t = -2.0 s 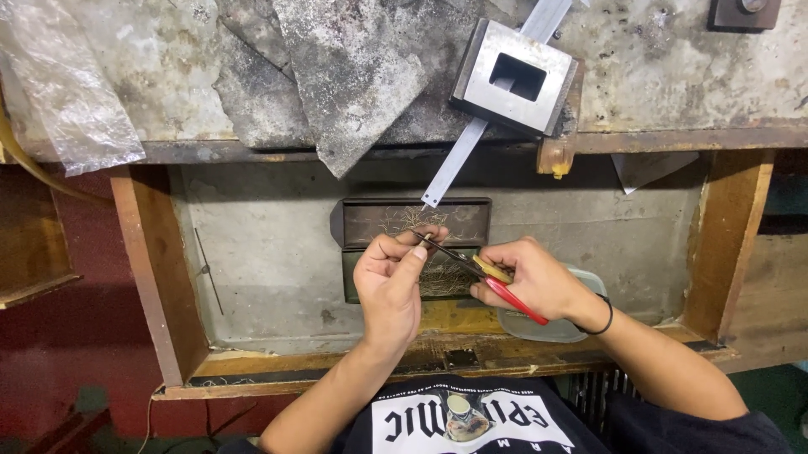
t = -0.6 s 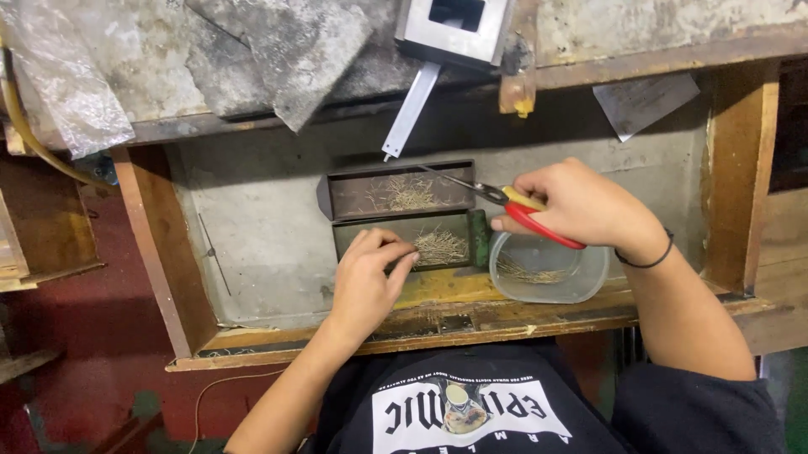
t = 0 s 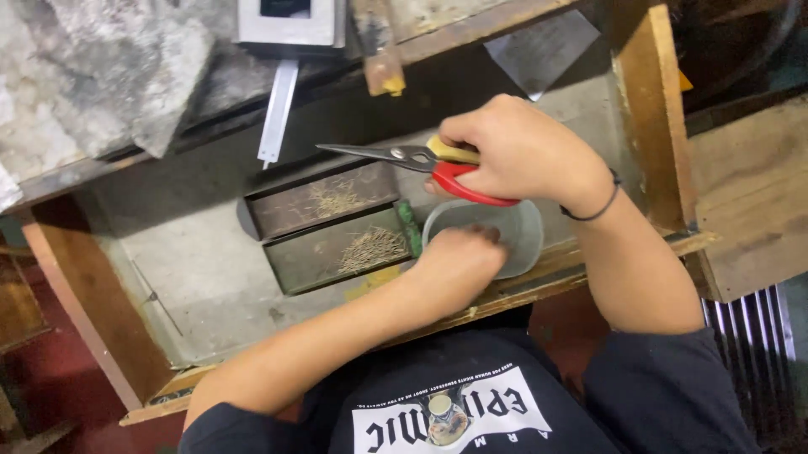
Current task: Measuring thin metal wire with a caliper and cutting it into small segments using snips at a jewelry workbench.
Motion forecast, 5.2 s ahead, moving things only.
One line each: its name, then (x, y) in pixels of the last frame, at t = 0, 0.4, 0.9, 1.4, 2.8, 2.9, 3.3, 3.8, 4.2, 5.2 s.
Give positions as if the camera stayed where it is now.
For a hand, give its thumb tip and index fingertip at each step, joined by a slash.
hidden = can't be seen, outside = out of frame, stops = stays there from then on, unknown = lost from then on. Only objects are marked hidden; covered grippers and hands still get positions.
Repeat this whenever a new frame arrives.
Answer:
snips with red and yellow handles: (427, 159) (431, 134) (437, 125) (438, 139) (372, 265) (372, 263) (367, 256) (368, 256) (348, 260) (361, 266)
left hand: (481, 257)/(487, 262) (494, 256)/(495, 261) (483, 255)/(500, 241) (499, 242)/(514, 214) (340, 229)/(332, 196) (334, 227)/(327, 194) (329, 223)/(322, 190) (335, 223)/(325, 190) (331, 221)/(321, 185) (337, 227)/(339, 216)
right hand: (439, 181)/(456, 159) (464, 147)/(493, 137) (473, 139)/(494, 131) (479, 143)/(500, 141) (332, 242)/(351, 241) (334, 243)/(352, 238) (329, 238)/(346, 235) (332, 235)/(346, 232) (315, 243)/(332, 235) (326, 239)/(343, 235)

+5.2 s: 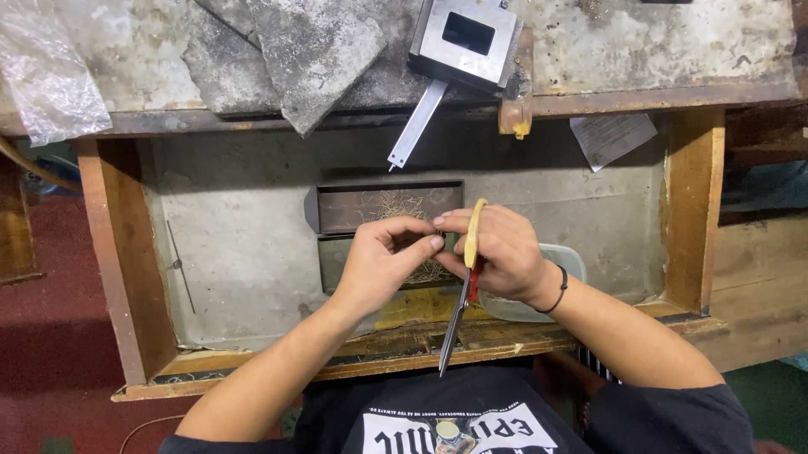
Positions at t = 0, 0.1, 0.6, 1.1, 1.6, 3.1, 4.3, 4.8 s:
snips with red and yellow handles: (467, 284) (467, 282) (465, 280) (472, 281) (518, 246) (529, 301) (493, 289) (514, 231)
small bunch of thin wires: (441, 237) (441, 237) (440, 236) (439, 239) (430, 236) (483, 262) (457, 245) (458, 237)
left hand: (441, 242)/(442, 232) (440, 241)/(441, 230) (439, 239)/(436, 222) (437, 236)/(437, 222) (426, 235)/(431, 226) (479, 261)/(484, 244) (453, 249)/(455, 235) (449, 244)/(456, 235)
right hand: (434, 251)/(456, 252) (434, 250)/(456, 250) (435, 249)/(456, 249) (436, 253)/(458, 252) (460, 232)/(491, 221) (481, 277)/(511, 273) (455, 254)/(477, 258) (463, 240)/(487, 232)

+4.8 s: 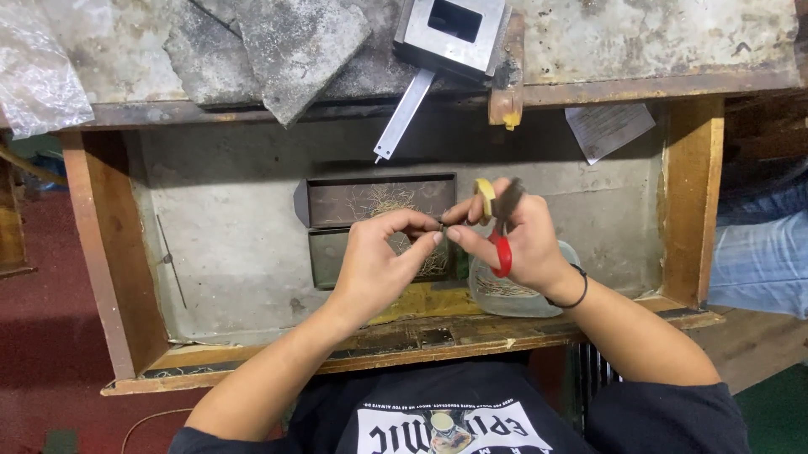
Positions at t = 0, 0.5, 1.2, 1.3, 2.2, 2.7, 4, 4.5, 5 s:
snips with red and yellow handles: (500, 222) (493, 210) (503, 195) (502, 197) (498, 204) (495, 202) (441, 185) (459, 153) (503, 169)
small bunch of thin wires: (443, 228) (449, 233) (453, 227) (454, 228) (449, 227) (419, 211) (406, 228) (383, 197) (382, 175)
left hand: (434, 235)/(441, 226) (446, 243)/(449, 234) (452, 241)/(453, 228) (453, 240)/(453, 230) (450, 235)/(448, 225) (418, 214)/(418, 205) (402, 235)/(403, 227) (378, 211)/(377, 216) (380, 185)/(372, 192)
right hand: (448, 231)/(473, 223) (452, 228)/(469, 220) (454, 223)/(475, 211) (454, 222)/(474, 212) (453, 228)/(472, 215) (461, 216)/(479, 202) (411, 220)/(424, 202) (414, 182)/(427, 170) (463, 186)/(478, 181)

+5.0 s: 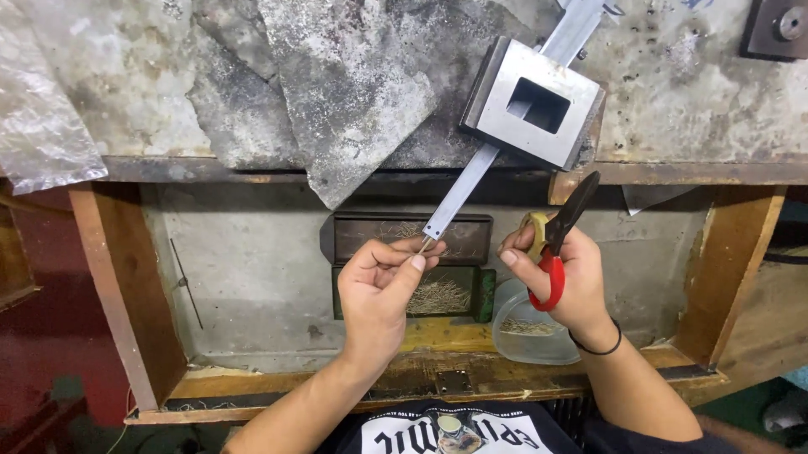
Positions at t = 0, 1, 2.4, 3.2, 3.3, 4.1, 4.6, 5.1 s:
snips with red and yellow handles: (552, 242) (554, 248) (487, 279) (480, 276) (480, 276) (472, 294) (474, 280) (542, 277)
small bunch of thin wires: (425, 247) (428, 246) (426, 247) (423, 247) (423, 247) (418, 271) hidden hidden
left hand: (423, 259)/(414, 265) (425, 258)/(418, 260) (422, 258)/(417, 257) (421, 259)/(415, 260) (422, 258)/(415, 260) (422, 275)/(410, 282) (401, 287)/(397, 292) (419, 311)/(416, 291)
right hand: (506, 253)/(522, 249) (506, 255)/(524, 249) (482, 317)/(492, 298) (469, 313)/(475, 293) (469, 311)/(476, 292) (464, 318)/(489, 318) (470, 303)/(501, 309) (529, 304)/(570, 310)

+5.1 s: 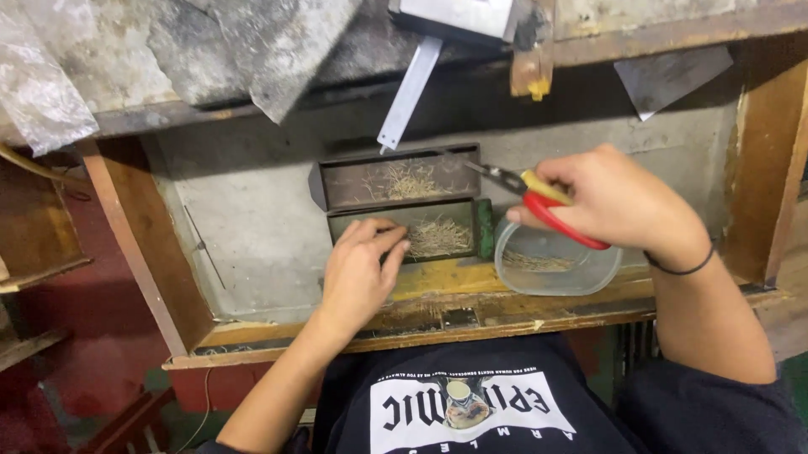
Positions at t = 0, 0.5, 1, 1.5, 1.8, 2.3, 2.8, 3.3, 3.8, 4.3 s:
snips with red and yellow handles: (525, 188) (552, 167) (565, 156) (572, 143) (579, 140) (576, 142) (582, 199) (516, 197) (476, 272) (487, 277)
small bunch of thin wires: hidden hidden hidden hidden hidden hidden (532, 235) (471, 230) (441, 223) (445, 227)
left hand: (406, 243)/(404, 226) (514, 274)/(521, 278) (530, 268)/(528, 267) (537, 269)/(534, 269) (536, 266)/(541, 266) (522, 262)/(536, 263) (532, 239)/(527, 239) (475, 241)/(467, 226) (439, 226)/(433, 213) (448, 236)/(442, 221)
right hand: (514, 219)/(560, 220) (566, 178)/(626, 183) (555, 179)/(641, 174) (557, 176)/(637, 168) (558, 173)/(642, 164) (556, 174)/(651, 163) (561, 250)/(629, 206) (476, 229)/(486, 207) (438, 256)/(470, 247) (445, 242)/(471, 251)

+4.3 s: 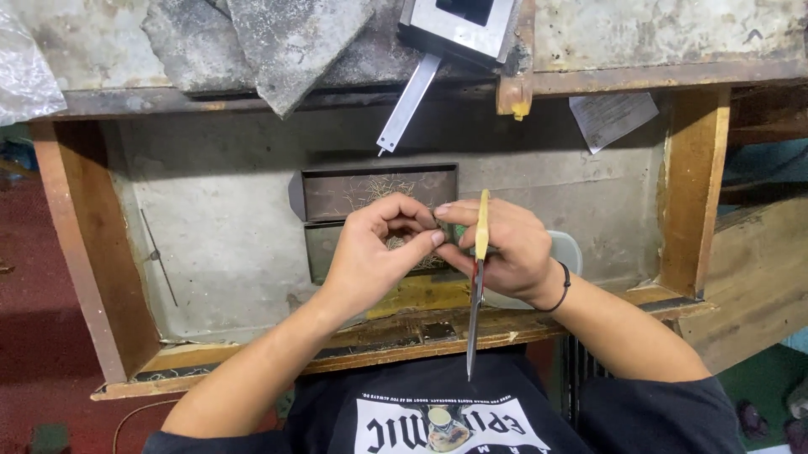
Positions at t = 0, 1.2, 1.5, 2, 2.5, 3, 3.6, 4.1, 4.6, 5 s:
snips with red and yellow handles: (478, 275) (470, 273) (493, 210) (508, 190) (472, 152) (508, 156) (501, 160) (499, 169) (496, 174) (493, 172)
small bunch of thin wires: (438, 226) (436, 221) (439, 220) (444, 222) (403, 199) (378, 165) (384, 169) stops
left hand: (441, 235)/(435, 220) (429, 224)/(437, 217) (434, 226)/(443, 221) (438, 232)/(438, 228) (401, 210)/(400, 217) (377, 177)/(369, 185) stops
right hand: (437, 242)/(463, 248) (432, 241)/(458, 239) (442, 223)/(465, 215) (454, 210)/(476, 203) (415, 183)/(439, 171) (460, 175)/(478, 165) (459, 179)/(477, 169) (460, 187)/(471, 172) (459, 190)/(466, 172) (475, 182)/(502, 166)

